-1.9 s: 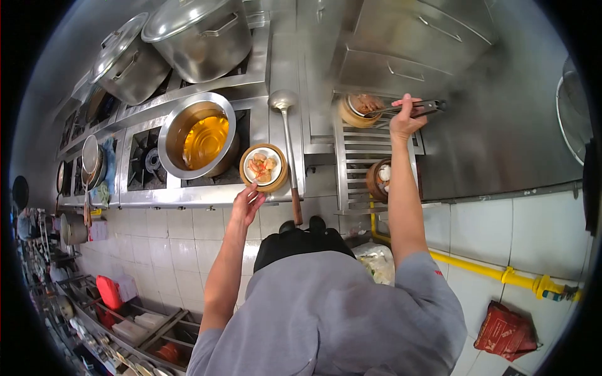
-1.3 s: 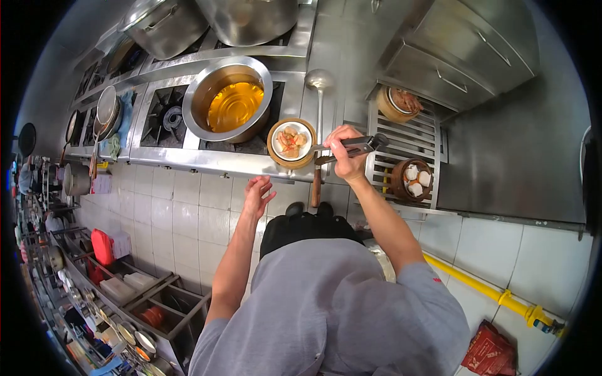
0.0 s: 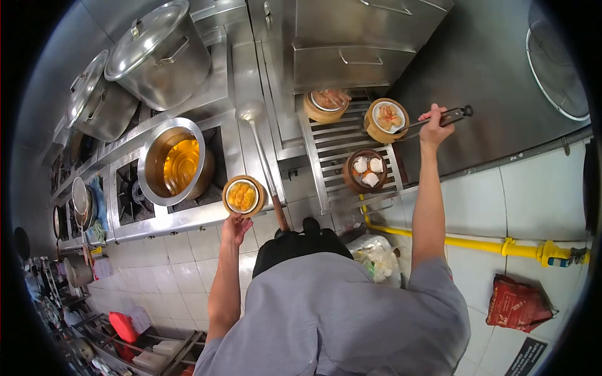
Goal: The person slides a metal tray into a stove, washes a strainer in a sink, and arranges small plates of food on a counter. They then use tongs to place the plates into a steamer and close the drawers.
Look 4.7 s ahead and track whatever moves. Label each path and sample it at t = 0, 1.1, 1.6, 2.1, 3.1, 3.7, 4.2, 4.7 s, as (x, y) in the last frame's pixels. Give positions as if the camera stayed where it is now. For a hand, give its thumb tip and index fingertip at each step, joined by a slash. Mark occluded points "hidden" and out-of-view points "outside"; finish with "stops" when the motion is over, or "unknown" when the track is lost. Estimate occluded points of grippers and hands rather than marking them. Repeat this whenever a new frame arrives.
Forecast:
metal tongs with black grips: (433, 120) (439, 182) (432, 159) (432, 134) (384, 138) (397, 221) (399, 197) (369, 131)
bamboo steamer of pale and red food: (387, 119) (362, 96) (362, 96) (362, 96) (362, 96) (362, 96) hidden hidden
bamboo steamer of yellow rolls: (243, 196) (309, 149) (326, 139) (340, 137) (335, 130) (335, 130) (335, 130) hidden
dark steamer of white dumplings: (365, 171) (370, 170) (377, 154) (378, 126) (372, 119) (372, 119) (372, 119) hidden
metal bowl of marinated meat: hidden hidden hidden (228, 229) (241, 183) (244, 200) (243, 200) (237, 219)
steel steamer drawer with slatted rack: (350, 153) (350, 153) (350, 153) (350, 153) (350, 153) (353, 163) (352, 142) (343, 105)
left hand: (238, 212)/(242, 212) (294, 163)/(294, 165) (316, 157)/(313, 157) (328, 164)/(321, 156) (243, 198)/(240, 201) (237, 222)/(234, 223) (233, 224)/(228, 224) (231, 243)/(225, 245)
right hand: (435, 104)/(430, 112) (432, 174)/(433, 176) (429, 150)/(427, 155) (430, 124)/(426, 123) (391, 119)/(386, 120) (399, 197)/(396, 206) (393, 175)/(394, 180) (360, 108)/(364, 101)

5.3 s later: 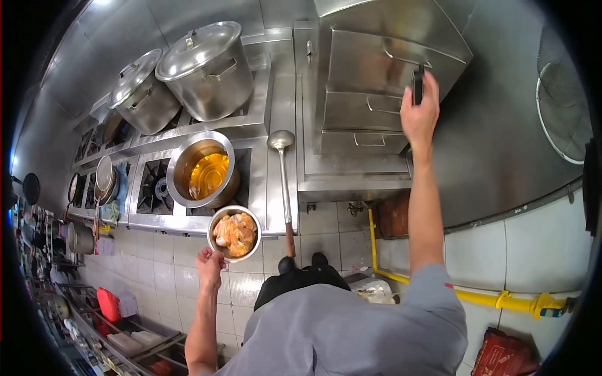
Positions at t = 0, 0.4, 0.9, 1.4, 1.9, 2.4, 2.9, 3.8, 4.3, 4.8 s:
metal tongs with black grips: (418, 86) (424, 90) (456, 180) (467, 188) (464, 139) (426, 52) (383, 130) (408, 191) (387, 133) (356, 152)
metal bowl of marinated meat: (233, 233) (229, 193) (285, 104) (391, 45) (391, 45) hidden hidden hidden hidden hidden
large steel steamer drawer: (395, 58) (388, 85) (416, 150) (414, 146) (406, 114) (390, 65) stops
steel steamer drawer with handle: (369, 111) (369, 111) (369, 111) (369, 111) (369, 111) (369, 111) (381, 127) (390, 176) (383, 120) (382, 103)
left hand: (220, 253)/(215, 253) (212, 206)/(209, 208) (248, 111)/(248, 114) (308, 85)/(311, 80) (242, 217)/(242, 210) (238, 239)/(237, 233) (246, 250)/(246, 247) (245, 269)/(244, 266) (210, 286)/(208, 282) (198, 318)/(197, 315)
right hand: (413, 86)/(418, 75) (420, 101)/(425, 84) (441, 176)/(454, 162) (446, 172)/(464, 162) (443, 117)/(452, 129) (407, 53)/(419, 60) (379, 136)/(389, 129) (389, 190)/(405, 185) (373, 128)/(386, 131) (348, 133)/(363, 128)

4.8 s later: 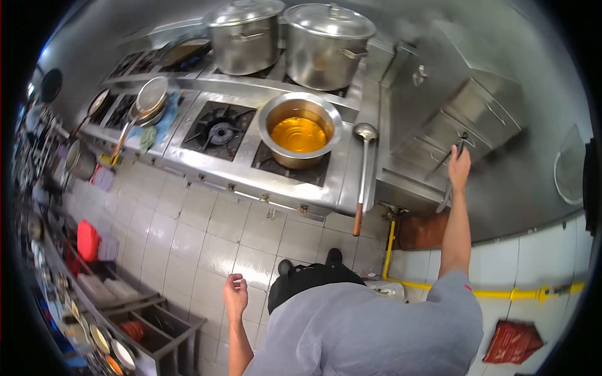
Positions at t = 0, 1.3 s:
left hand: (243, 282)/(241, 278) (293, 228)/(296, 222)

